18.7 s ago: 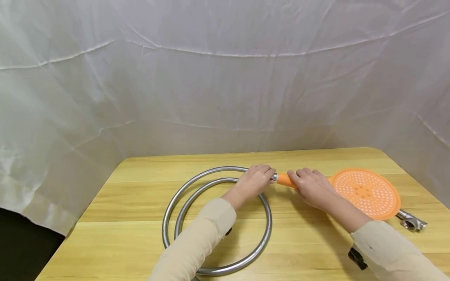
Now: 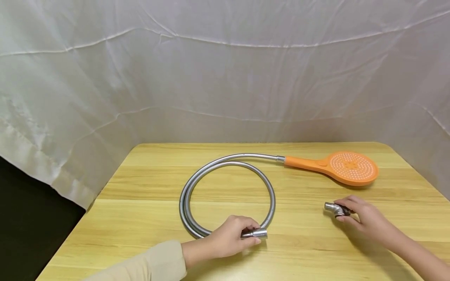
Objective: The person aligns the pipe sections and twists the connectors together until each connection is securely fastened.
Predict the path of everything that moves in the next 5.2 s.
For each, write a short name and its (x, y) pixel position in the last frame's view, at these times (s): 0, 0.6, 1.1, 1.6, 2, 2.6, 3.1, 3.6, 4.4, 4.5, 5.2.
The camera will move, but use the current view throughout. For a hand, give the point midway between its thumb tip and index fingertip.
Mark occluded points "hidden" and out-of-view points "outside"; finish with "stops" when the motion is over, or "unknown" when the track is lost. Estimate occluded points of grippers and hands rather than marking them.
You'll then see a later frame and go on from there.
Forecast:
chrome angle valve: (337, 209) (323, 211) (310, 215) (297, 219) (287, 228) (283, 230) (283, 231) (283, 230) stops
right hand: (336, 210) (322, 212) (309, 216) (295, 220) (285, 228) (279, 232) (278, 232) (278, 231) (281, 227) (281, 227) (281, 223)

